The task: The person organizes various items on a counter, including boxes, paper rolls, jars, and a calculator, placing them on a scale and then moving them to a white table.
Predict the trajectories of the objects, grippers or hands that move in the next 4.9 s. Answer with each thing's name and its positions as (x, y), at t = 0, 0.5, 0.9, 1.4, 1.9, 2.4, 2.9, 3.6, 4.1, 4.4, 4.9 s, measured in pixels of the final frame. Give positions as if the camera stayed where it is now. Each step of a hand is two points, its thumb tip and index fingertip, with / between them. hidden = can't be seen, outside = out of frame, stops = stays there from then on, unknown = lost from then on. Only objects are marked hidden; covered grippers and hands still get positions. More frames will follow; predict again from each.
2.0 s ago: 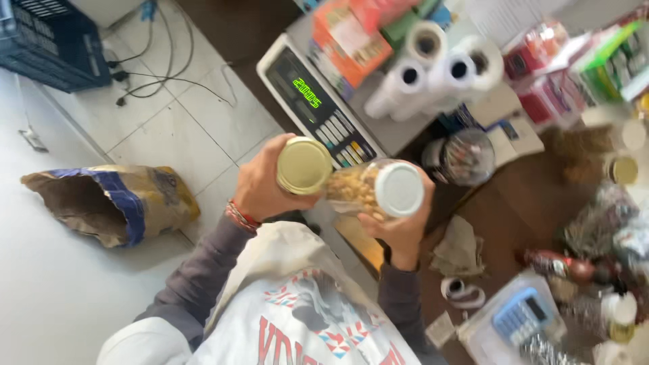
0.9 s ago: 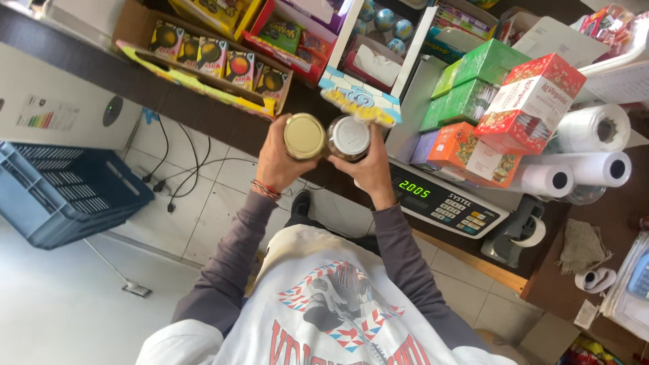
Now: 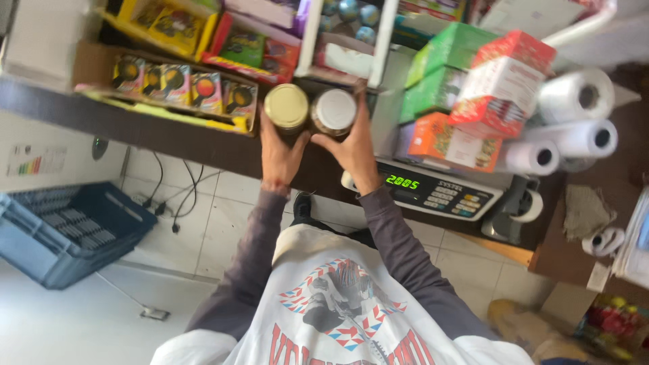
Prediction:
white-lidded jar of golden snacks: hidden hidden hidden hidden (609, 45) (609, 45) (621, 52) (577, 206) (433, 271) (359, 252) (276, 169)
gold-lidded jar of brown nuts: hidden hidden hidden hidden outside outside outside (617, 203) (504, 263) (433, 269) (356, 201)
left hand: (308, 134)/(262, 102) (414, 229)/(418, 207) (557, 267)/(566, 251) (576, 241)/(586, 229) (622, 219)/(643, 204) outside outside outside (511, 307)/(461, 297) (419, 288)/(368, 283) (322, 192)/(270, 184)
right hand: (309, 134)/(363, 85) (421, 246)/(418, 219) (546, 259)/(545, 251) (590, 231)/(570, 232) (641, 212)/(618, 213) outside outside (597, 228)/(648, 192) (506, 295)/(506, 256) (430, 298)/(431, 249) (352, 223)/(352, 172)

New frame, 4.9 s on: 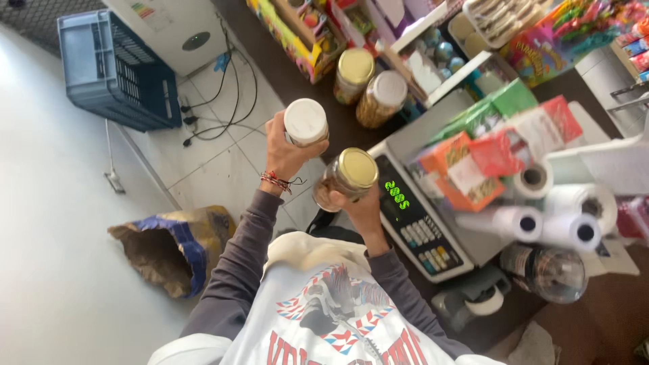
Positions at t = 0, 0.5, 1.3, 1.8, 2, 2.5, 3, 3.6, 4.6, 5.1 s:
white-lidded jar of golden snacks: (305, 124) (313, 98) stops
gold-lidded jar of brown nuts: (347, 178) (347, 121) (344, 127) stops
left hand: (328, 144)/(297, 112) (329, 114)/(309, 75) (315, 124)/(304, 79) (324, 172)/(303, 145) (356, 252)/(355, 234) outside outside outside outside outside
right hand: (331, 192)/(359, 159) (321, 128)/(363, 114) (321, 144)/(368, 136) (371, 256)/(363, 249) (376, 318)/(384, 300) outside outside outside outside outside

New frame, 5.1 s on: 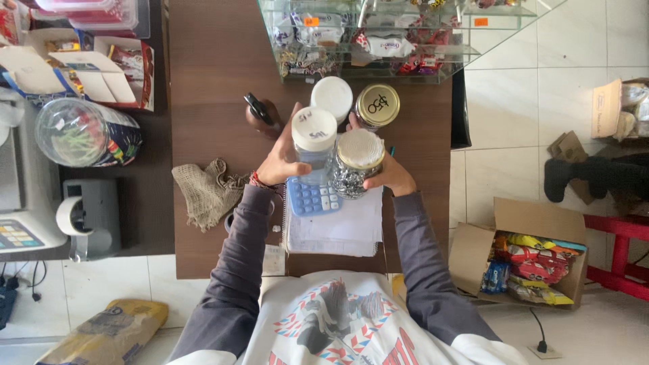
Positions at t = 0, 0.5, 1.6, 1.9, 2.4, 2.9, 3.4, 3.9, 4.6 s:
clear jar with white lid marked SIN SAL: (314, 140) (312, 135) (259, 231) (193, 295) outside outside outside outside outside
jar of striped sunflower seeds: (355, 162) (360, 161) (342, 207) (292, 224) (140, 282) (10, 338) outside outside outside
clear jar with plain white lid: (331, 99) (335, 105) (285, 175) (210, 220) (11, 336) outside outside outside outside
left hand: (315, 175)/(300, 107) (310, 174)/(309, 101) (284, 262)/(281, 187) (240, 310)/(195, 230) outside/(25, 341) outside outside outside outside
right hand: (360, 189)/(355, 122) (362, 186)/(363, 130) (346, 254)/(307, 178) (297, 281)/(239, 218) (133, 348)/(48, 315) outside outside outside outside

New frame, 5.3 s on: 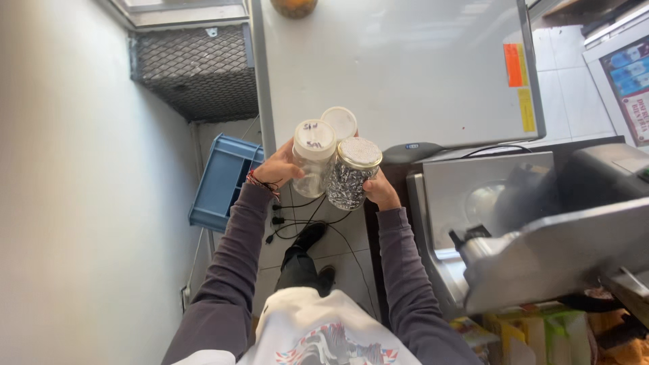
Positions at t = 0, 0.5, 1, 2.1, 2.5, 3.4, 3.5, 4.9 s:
clear jar with white lid marked SIN SAL: (313, 155) (324, 72) (329, 42) (308, 22) (318, 13) (354, 51) hidden hidden
jar of striped sunflower seeds: (353, 172) (358, 98) (360, 79) (393, 68) (392, 50) (390, 65) (390, 65) hidden
clear jar with plain white lid: (339, 125) (350, 67) (353, 44) (348, 53) (348, 53) (348, 53) (348, 53) hidden
left hand: (312, 177)/(318, 127) (318, 114)/(329, 74) (323, 97)/(335, 50) (316, 68)/(296, 30) (326, 57)/(305, 19) (381, 323)/(413, 304) outside outside
right hand: (361, 181)/(346, 141) (366, 111)/(352, 91) (360, 101)/(356, 73) (368, 89)/(405, 64) (365, 71)/(405, 52) (389, 282)/(386, 263) (398, 343)/(387, 328) outside

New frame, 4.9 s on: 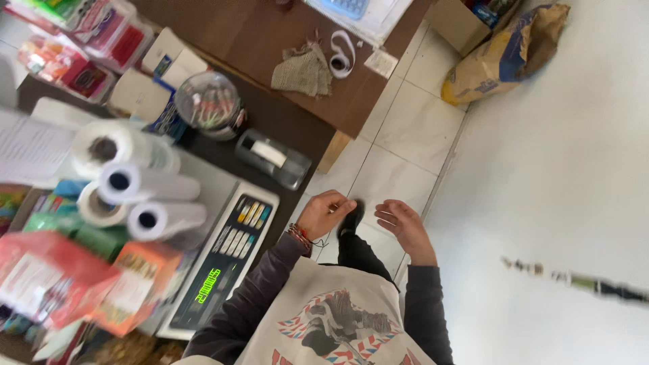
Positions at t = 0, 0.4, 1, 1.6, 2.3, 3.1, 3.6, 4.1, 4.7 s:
light blue calculator: (347, 6) (347, 6) (347, 6) (347, 6) (347, 6) (347, 6) (344, 2) (347, 7) (340, 21)
spiral notebook with loose papers: (365, 15) (365, 15) (365, 15) (365, 15) (365, 15) (365, 15) (356, 1) (357, 4) (351, 21)
small roll of white labels: (340, 61) (340, 61) (346, 68) outside outside outside outside outside outside
left hand: (355, 202)/(347, 209) (376, 117)/(365, 110) (356, 73)/(345, 67) outside outside/(327, 17) (351, 14)/(325, 34) (340, 0)/(346, 31) (355, 4)/(339, 18) (346, 22)/(331, 32)
right hand: (391, 202)/(384, 200) (434, 117)/(426, 120) (371, 62)/(365, 59) outside outside outside outside outside (418, 3)/outside

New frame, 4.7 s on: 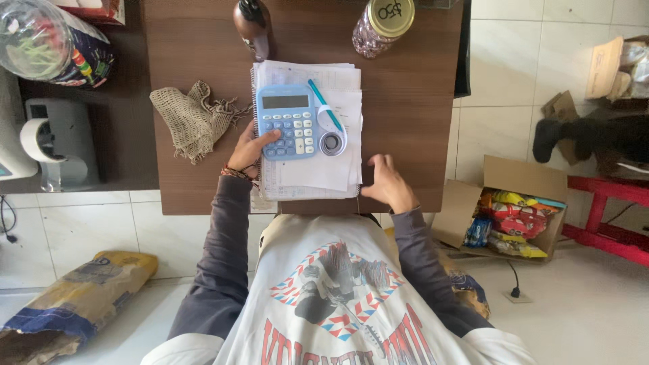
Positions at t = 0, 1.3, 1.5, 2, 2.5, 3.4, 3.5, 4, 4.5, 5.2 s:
light blue calculator: (286, 122) (288, 122) (288, 123) (288, 121) (291, 126) (267, 175) (251, 192) (118, 295) outside outside
spiral notebook with loose papers: (308, 131) (309, 130) (309, 130) (309, 129) (314, 136) (295, 172) (278, 183) (151, 262) (12, 332) outside
small roll of white labels: (332, 143) (332, 140) (332, 139) (334, 140) (336, 148) (320, 183) (304, 191) (168, 261) (11, 328) outside
teal pen: (324, 104) (326, 104) (324, 102) (325, 103) (330, 110) (301, 139) (279, 149) (127, 237) outside outside
thin wooden stick: hidden (330, 171) (320, 167) (322, 166) (321, 173) (312, 210) (303, 220) (195, 284) (55, 339) outside
left hand: (281, 131)/(272, 117) (284, 131)/(275, 121) (284, 131)/(275, 121) (282, 132)/(273, 121) (286, 133)/(279, 117) (265, 187)/(252, 166) (253, 204)/(237, 186) (131, 301)/(113, 291) outside/(1, 362) outside
right hand: (361, 194)/(372, 165) (321, 160)/(326, 155) (326, 158)/(328, 154) (351, 125)/(363, 133) (349, 122)/(355, 129) (325, 161)/(325, 150) (308, 168)/(303, 157) (170, 227)/(168, 217) outside/(9, 290) outside

